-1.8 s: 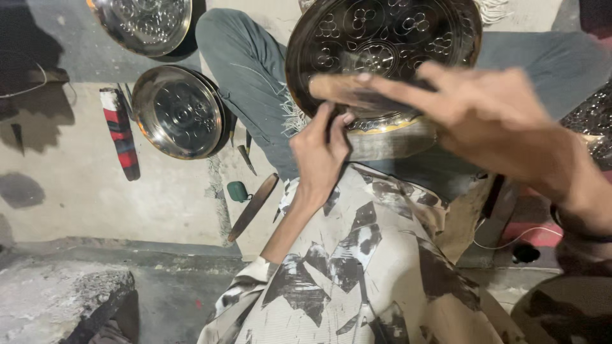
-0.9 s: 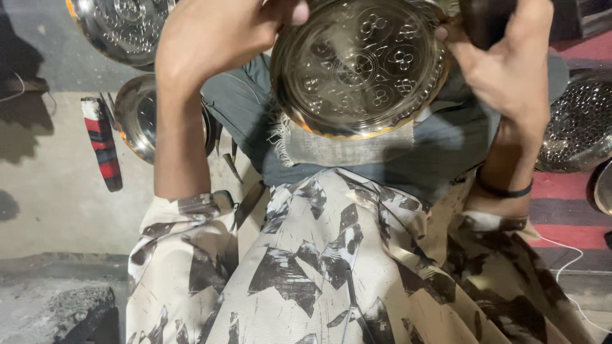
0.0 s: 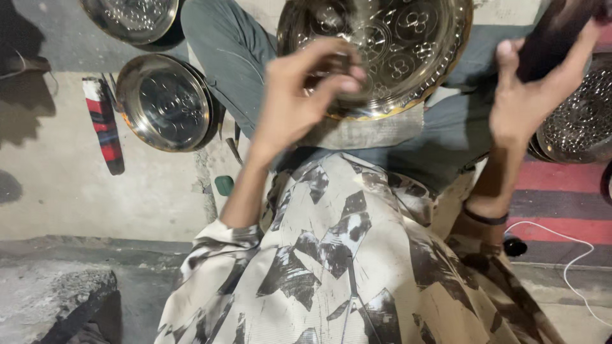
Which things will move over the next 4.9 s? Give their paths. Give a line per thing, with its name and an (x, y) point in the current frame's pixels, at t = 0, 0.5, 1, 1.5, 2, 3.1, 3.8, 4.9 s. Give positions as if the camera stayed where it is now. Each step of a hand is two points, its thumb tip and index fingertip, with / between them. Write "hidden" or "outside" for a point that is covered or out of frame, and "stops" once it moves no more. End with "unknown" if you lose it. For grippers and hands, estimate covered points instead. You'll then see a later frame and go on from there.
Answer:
flat wooden mallet stick: (557, 33) (528, 66) (518, 46) (497, 80) (489, 77) (466, 38) (443, 57) (508, 68)
small metal punch: (342, 65) (391, 80) (397, 79) (408, 89) (405, 88) (368, 76) (394, 81) (394, 80)
left hand: (357, 75)/(357, 51) (382, 91)/(392, 71) (391, 92)/(397, 68) (393, 97)/(413, 82) (389, 95)/(407, 79) (368, 90)/(369, 70) (382, 94)/(388, 75) (383, 89)/(392, 72)
right hand: (503, 50)/(608, 3) (494, 84)/(556, 38) (469, 74)/(507, 10) (474, 91)/(497, 52) (472, 108)/(507, 66) (473, 80)/(438, 26) (463, 105)/(453, 55) (483, 101)/(527, 57)

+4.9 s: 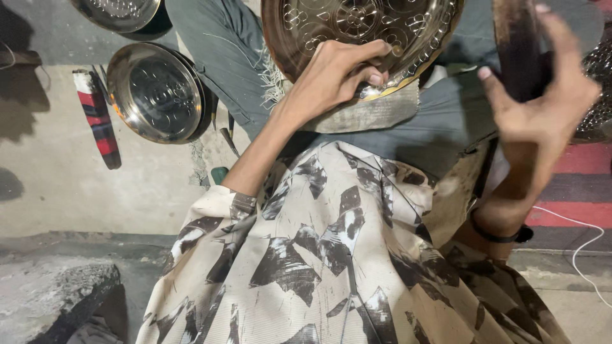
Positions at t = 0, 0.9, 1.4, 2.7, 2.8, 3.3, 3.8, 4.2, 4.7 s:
flat wooden mallet stick: (518, 40) outside (477, 5) (491, 64) (442, 58) (407, 23) (390, 15) (412, 54) (422, 80)
small metal punch: (390, 58) (371, 55) (376, 53) (393, 73) (394, 76) (367, 57) (359, 56) (379, 67) (385, 83)
left hand: (379, 69)/(389, 50) (365, 73)/(372, 48) (368, 75)/(371, 50) (375, 83)/(393, 65) (373, 82)/(392, 64) (362, 73)/(364, 55) (355, 74)/(356, 49) (367, 77)/(379, 54) (367, 89)/(386, 76)
right hand: (490, 80)/(541, 26) (477, 55)/outside (467, 72)/outside (443, 105)/(485, 52) (443, 94)/(473, 48) (452, 71)/(427, 15) (435, 50)/(400, 2) (443, 87)/(442, 25) (450, 102)/(474, 41)

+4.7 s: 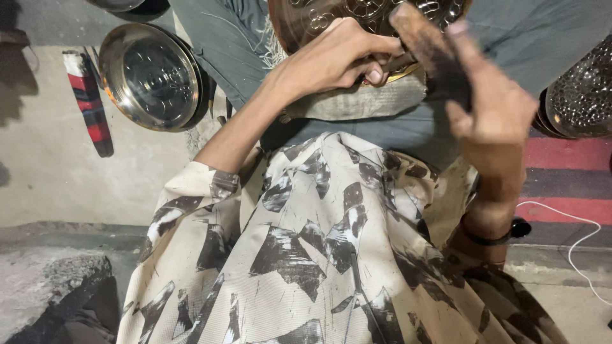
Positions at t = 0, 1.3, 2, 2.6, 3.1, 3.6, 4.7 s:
flat wooden mallet stick: (435, 57) outside outside (428, 77) (480, 65) (430, 61) (368, 2)
small metal punch: (394, 63) (384, 41) (367, 38) (388, 63) (393, 57) (386, 57) (331, 65)
left hand: (375, 70)/(396, 55) (368, 53)/(376, 36) (362, 57)/(363, 30) (373, 73)/(391, 55) (373, 66)/(390, 48) (363, 60)/(388, 38) (344, 59)/(336, 47)
right hand: (463, 81)/(493, 12) (465, 42)/outside (468, 23)/outside (434, 102)/(488, 54) (454, 95)/(501, 61) (459, 84)/(482, 41) outside

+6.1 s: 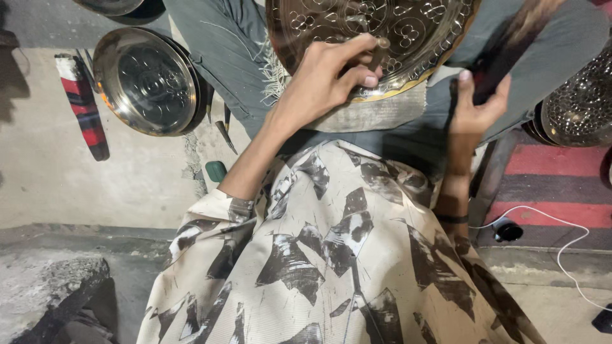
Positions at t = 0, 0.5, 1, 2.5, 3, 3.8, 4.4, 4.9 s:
flat wooden mallet stick: (512, 46) (443, 43) (496, 68) (385, 9) (388, 11) (468, 3) (441, 59) (488, 54)
small metal punch: (378, 54) (392, 58) (400, 77) (357, 55) (351, 54) (374, 53) (390, 75) (397, 71)
left hand: (373, 71)/(382, 46) (374, 72)/(387, 44) (373, 83)/(402, 69) (352, 71)/(352, 47) (350, 70)/(348, 46) (362, 67)/(373, 42) (366, 80)/(395, 66) (370, 76)/(399, 64)
right hand: (472, 57)/(511, 44) (471, 77)/(515, 34) (450, 103)/(481, 80) (451, 51)/(457, 1) (460, 61)/(455, 4) (454, 70)/outside (448, 105)/(488, 54) (458, 102)/(546, 53)

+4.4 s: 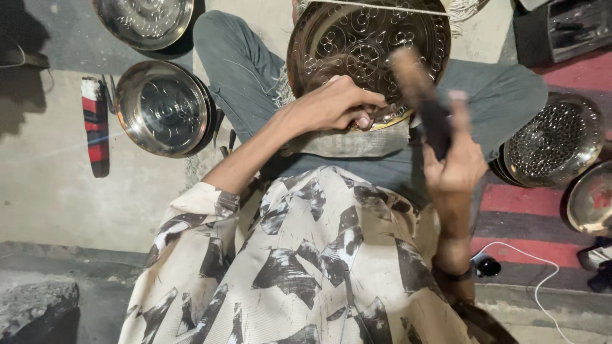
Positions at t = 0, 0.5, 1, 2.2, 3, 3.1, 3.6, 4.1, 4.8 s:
flat wooden mallet stick: (423, 100) (459, 97) (404, 87) (465, 64) (404, 86) (454, 81) (473, 86) (438, 90) (444, 76)
small metal punch: (382, 112) (387, 108) (372, 102) (360, 90) (377, 101) (383, 98) (388, 111) (385, 107) (381, 106)
left hand: (361, 115)/(385, 104) (365, 111)/(389, 103) (359, 108)/(375, 93) (362, 105)/(368, 81) (372, 110)/(378, 88) (372, 111)/(381, 89) (365, 116)/(390, 105) (363, 110)/(390, 94) (364, 110)/(382, 95)
right hand: (429, 137)/(458, 98) (437, 133)/(501, 98) (429, 116)/(445, 70) (430, 89)/(466, 72) (428, 114)/(445, 60) (427, 112)/(450, 55) (430, 124)/(473, 76) (425, 127)/(462, 90) (425, 115)/(447, 72)

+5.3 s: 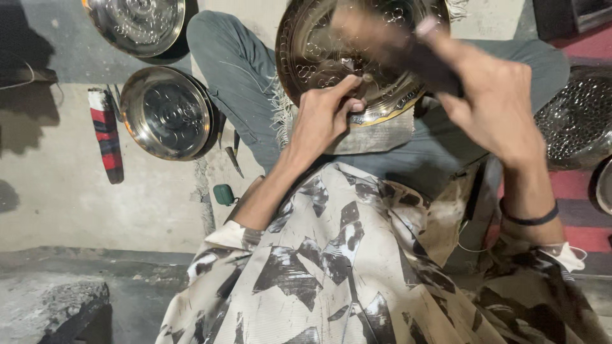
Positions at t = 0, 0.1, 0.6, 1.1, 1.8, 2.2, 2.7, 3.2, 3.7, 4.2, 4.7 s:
flat wooden mallet stick: (402, 50) (396, 37) (429, 17) (460, 67) (493, 63) (391, 79) (361, 62) (362, 71) (460, 39) (473, 36) (414, 56)
small metal punch: (361, 88) (357, 87) (352, 87) (380, 95) (383, 99) (374, 99) (350, 89) (336, 92) (344, 82) (370, 86) (380, 90)
left hand: (355, 100)/(360, 80) (354, 100)/(356, 79) (351, 101)/(349, 79) (363, 107)/(381, 89) (359, 105)/(382, 88) (351, 101)/(376, 85) (347, 100)/(350, 77) (336, 101)/(333, 84) (344, 96)/(346, 71) (363, 101)/(368, 75) (368, 102)/(381, 80)
right hand: (434, 95)/(420, 39) (427, 89)/(412, 39) (433, 75)/(420, 9) (424, 122)/(459, 66) (439, 114)/(513, 77) (417, 117)/(437, 60) (420, 87)/(385, 32) (433, 86)/(381, 37) (422, 78)/(463, 60) (447, 70)/(499, 11) (428, 105)/(434, 53)

